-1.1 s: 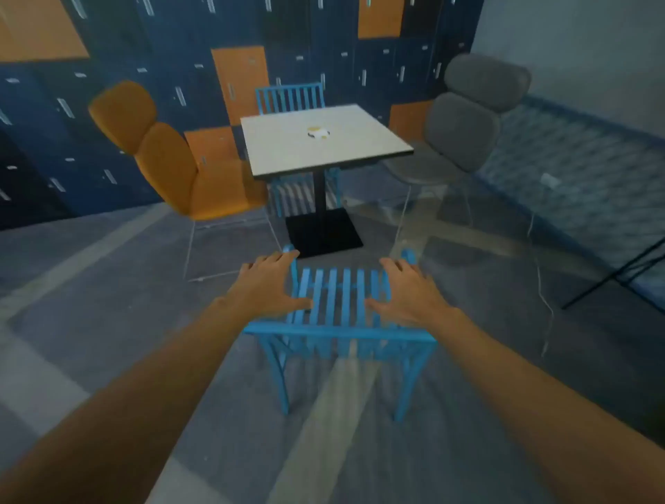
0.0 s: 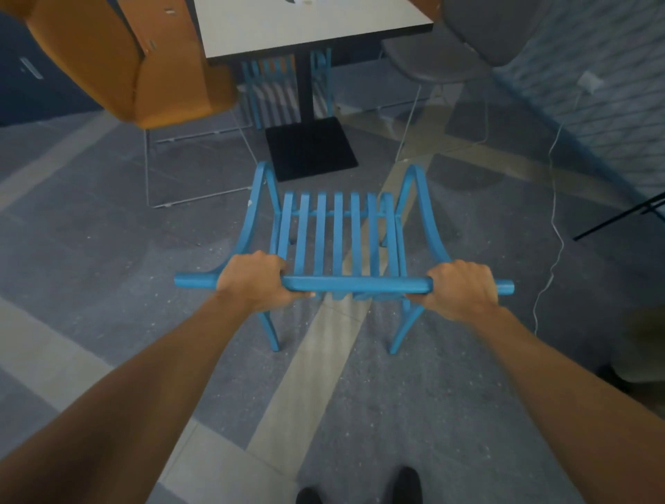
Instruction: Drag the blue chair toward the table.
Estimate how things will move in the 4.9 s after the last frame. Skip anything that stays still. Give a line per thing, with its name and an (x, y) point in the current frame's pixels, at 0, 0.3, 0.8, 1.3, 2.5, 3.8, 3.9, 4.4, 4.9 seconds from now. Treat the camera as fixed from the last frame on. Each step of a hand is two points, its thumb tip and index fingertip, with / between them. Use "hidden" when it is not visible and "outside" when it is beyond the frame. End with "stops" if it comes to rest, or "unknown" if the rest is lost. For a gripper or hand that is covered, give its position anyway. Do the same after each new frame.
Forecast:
blue slatted metal armchair: (339, 260) (357, 252) (408, 251) (440, 250) (420, 211) (381, 119) (379, 116) (374, 103) (368, 90)
left hand: (316, 293)/(276, 287) (349, 285)/(306, 281) (420, 284)/(369, 286) (449, 280)/(402, 283) (401, 245)/(352, 255) (367, 141)/(329, 157) (365, 138)/(328, 153) (361, 122)/(325, 139) (356, 110)/(321, 124)
right hand: (404, 294)/(435, 295) (433, 277)/(462, 277) (488, 269)/(525, 262) (513, 260)/(542, 254) (483, 227)/(507, 220) (433, 133)/(449, 131) (431, 130)/(448, 127) (423, 118)/(439, 115) (417, 108)/(437, 94)

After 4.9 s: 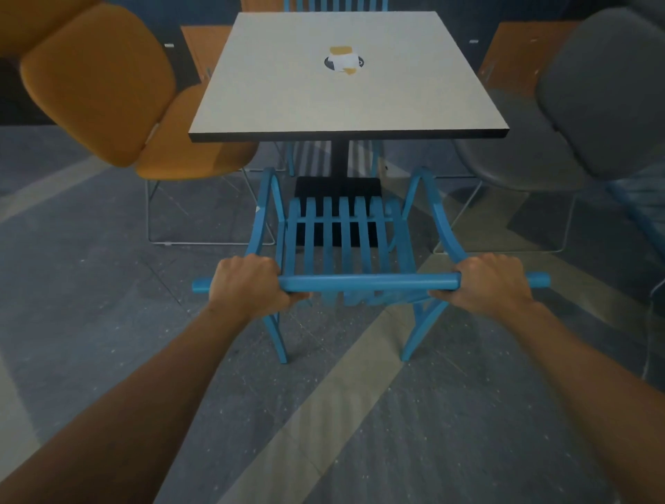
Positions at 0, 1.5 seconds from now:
left hand: (315, 296)/(268, 288) (297, 282)/(256, 276)
right hand: (430, 293)/(466, 291) (416, 285)/(456, 284)

